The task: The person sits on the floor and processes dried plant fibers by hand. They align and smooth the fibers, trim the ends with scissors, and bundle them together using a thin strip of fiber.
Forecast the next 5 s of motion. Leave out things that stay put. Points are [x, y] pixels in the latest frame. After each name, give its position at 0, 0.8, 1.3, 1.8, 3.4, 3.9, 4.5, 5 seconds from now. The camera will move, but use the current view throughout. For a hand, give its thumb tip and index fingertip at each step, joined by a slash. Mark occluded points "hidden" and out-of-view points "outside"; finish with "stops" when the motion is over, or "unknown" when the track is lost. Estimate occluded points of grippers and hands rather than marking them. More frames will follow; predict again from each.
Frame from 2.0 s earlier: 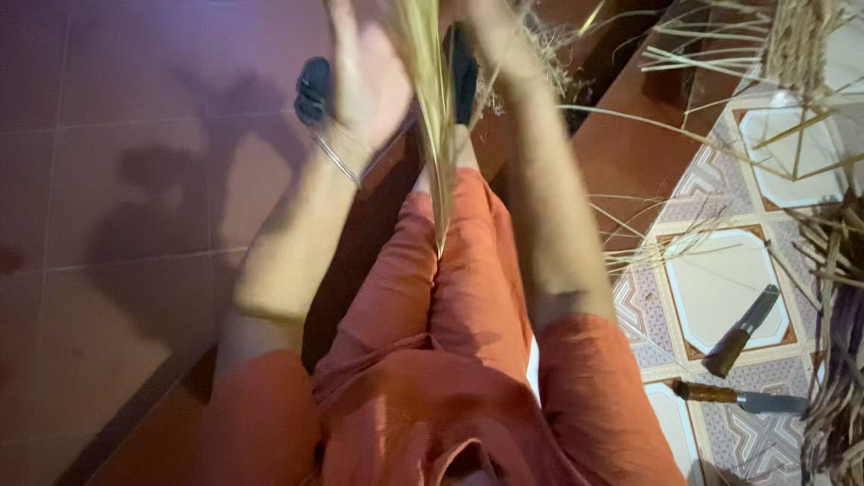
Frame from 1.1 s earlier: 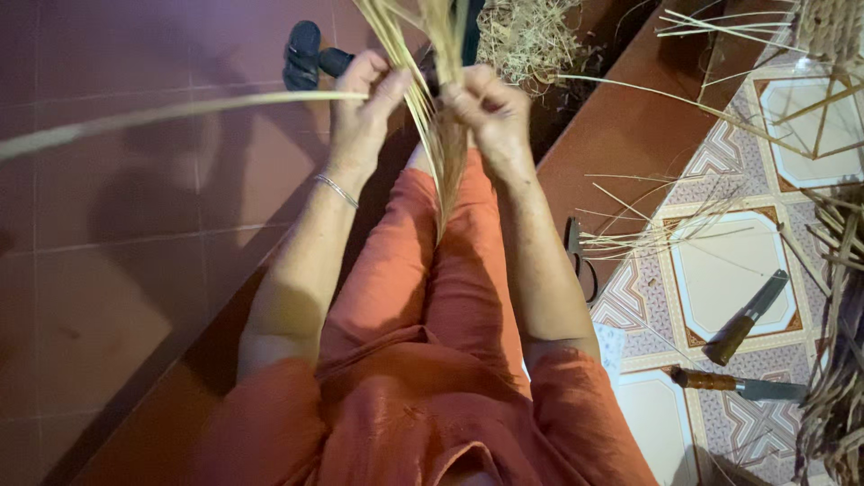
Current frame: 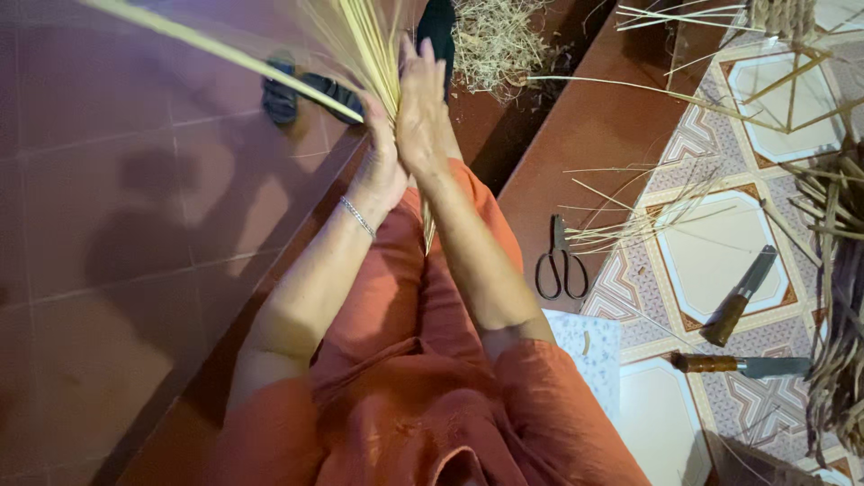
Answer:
bundle of long pale fiber strips: [390, 101] [366, 83] [383, 22] [409, 109] hidden hidden [332, 124] [398, 103]
left hand: [342, 89]/[394, 59] [347, 69]/[380, 34] outside outside unknown
right hand: [384, 89]/[384, 46] [393, 91]/[391, 43] outside unknown

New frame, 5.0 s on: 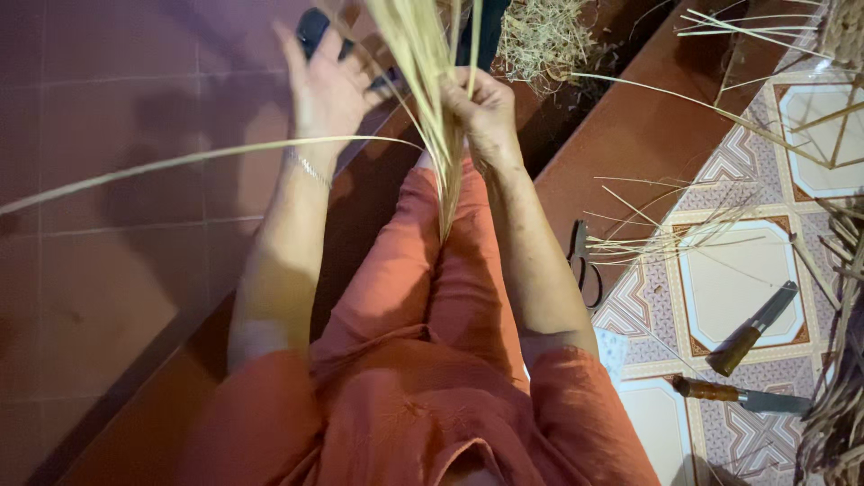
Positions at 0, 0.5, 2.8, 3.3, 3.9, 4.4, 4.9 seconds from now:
bundle of long pale fiber strips: [435, 94] [440, 104] [461, 126] [483, 123] [452, 107] [430, 89] [406, 82]
left hand: [273, 29]/[359, 5] [405, 108]/[371, 49] [452, 68]/[463, 49] [476, 190]/[475, 155] [414, 92]/[470, 85] [407, 96]/[431, 74] [366, 80]/[419, 66]
right hand: [443, 82]/[441, 83] [477, 77]/[461, 66] [460, 130]/[443, 130] [498, 81]/[479, 82] [491, 120]/[496, 80] [444, 103]/[443, 76] [409, 87]/[416, 58]

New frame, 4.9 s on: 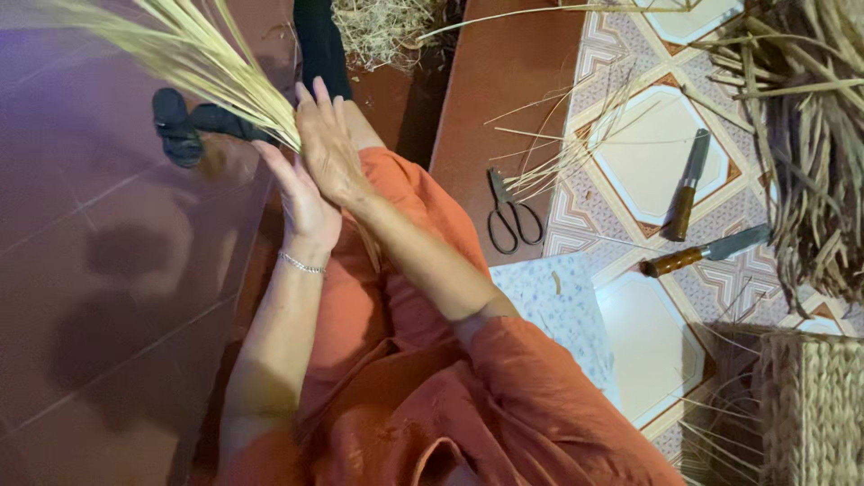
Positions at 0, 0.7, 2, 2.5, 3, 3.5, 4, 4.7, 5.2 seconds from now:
bundle of long pale fiber strips: [286, 128] [285, 125] [307, 108] [318, 141] [361, 90] [438, 273] [441, 242] [438, 244] [465, 225]
left hand: [246, 148]/[292, 107] [241, 140]/[291, 104] [261, 123]/[313, 85] [278, 84]/[308, 98] [195, 115]/[224, 104] [428, 339]/[421, 296] [446, 251]/[441, 255] [438, 226]/[440, 236] [454, 214]/[444, 190]
right hand: [290, 132]/[285, 101] [291, 123]/[289, 87] [319, 102]/[322, 62] [332, 167]/[341, 92] [441, 115]/[437, 103] [484, 227]/[481, 217] [536, 215]/[588, 181] [527, 221]/[525, 208] [509, 190]/[494, 170]

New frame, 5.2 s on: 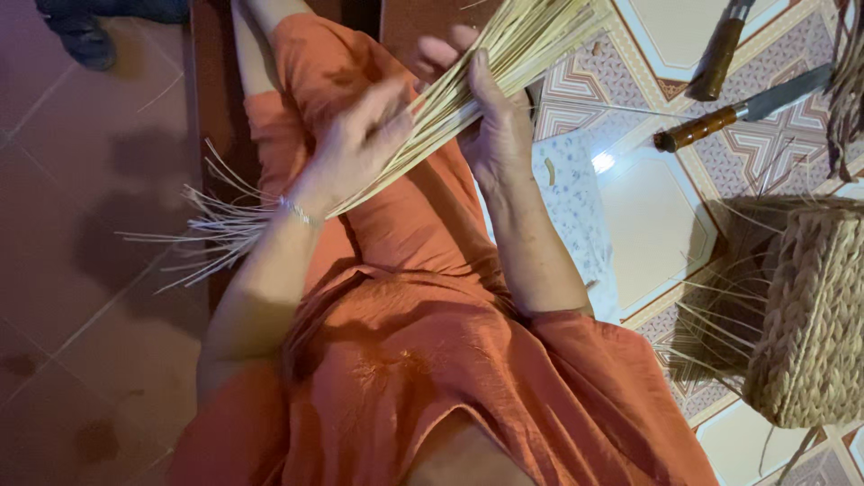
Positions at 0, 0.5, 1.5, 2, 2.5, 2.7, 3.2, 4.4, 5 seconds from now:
bundle of long pale fiber strips: [425, 124] [436, 69] [393, 75] [411, 59] [392, 66] [396, 52] [415, 78] [358, 132] [403, 121]
left hand: [408, 112]/[398, 76] [414, 30]/[434, 12] [394, 23]/outside [377, 16]/outside [356, 13]/[404, 2] [366, 15]/outside [340, 18]/outside [344, 163]/[321, 156] [374, 68]/[400, 53]
right hand: [471, 71]/[455, 40] [413, 45]/outside [432, 36]/[400, 9] [441, 21]/[399, 8] [420, 20]/outside [427, 9]/outside [483, 4]/outside outside [414, 47]/[406, 25]

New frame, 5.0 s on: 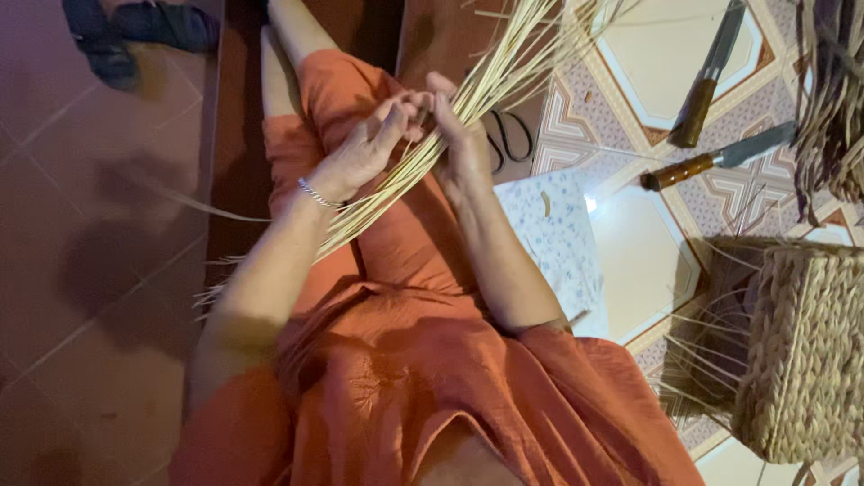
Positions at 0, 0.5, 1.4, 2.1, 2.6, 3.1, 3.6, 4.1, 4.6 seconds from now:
bundle of long pale fiber strips: [419, 159] [409, 94] [388, 73] [391, 71] [372, 84] [407, 152] [304, 147] [243, 111] [265, 125]
small bunch of thin fiber offcuts: [560, 61] [560, 61] [560, 61] [560, 61] [560, 61] [560, 61] [560, 61] [560, 61] outside
left hand: [401, 111]/[420, 99] [381, 56]/[405, 48] [348, 46]/[413, 29] [353, 54]/[406, 49] [342, 50]/[385, 47] [353, 114]/[363, 88] [309, 162]/[300, 136] [256, 111]/[245, 106] [274, 124]/[263, 128]
right hand: [435, 95]/[427, 76] [431, 61]/[410, 52] [410, 63]/[400, 23] [411, 61]/[388, 37] [403, 64]/[394, 32] [426, 55]/[410, 63] [510, 42]/[465, 17] [501, 73]/[504, 66] [494, 17]/outside

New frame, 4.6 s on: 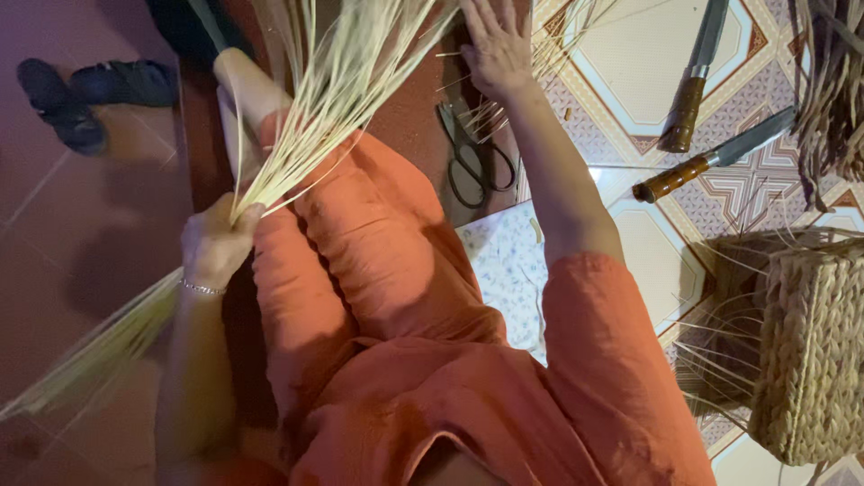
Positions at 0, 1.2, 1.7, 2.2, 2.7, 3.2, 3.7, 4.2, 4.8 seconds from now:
bundle of long pale fiber strips: [246, 207] [196, 236] [211, 255] [240, 235] [255, 238] [293, 187] [282, 186] [260, 196] [221, 246]
black scissors: [468, 155] [468, 155] [468, 155] [488, 121] [517, 112] [579, 101] [579, 106] [580, 105] [579, 117]
small bunch of thin fiber offcuts: [551, 47] [561, 86] [561, 78] [618, 82] stops
left hand: [253, 205]/[244, 209] [204, 232]/[208, 239] [222, 242]/[216, 235] [256, 227]/[244, 215] [271, 228]/[261, 214] [296, 172]/[291, 175] [286, 186]/[275, 196] [281, 193]/[268, 189] [220, 230]/[226, 249]
right hand: [463, 56]/[469, 1] [475, 135]/[472, 107] [503, 124]/[502, 102] [477, 156]/[500, 142] [534, 145]/[540, 134] [587, 133]/[596, 121] [584, 133]/[595, 121] [580, 136]/[594, 126] [379, 238]/[357, 175]

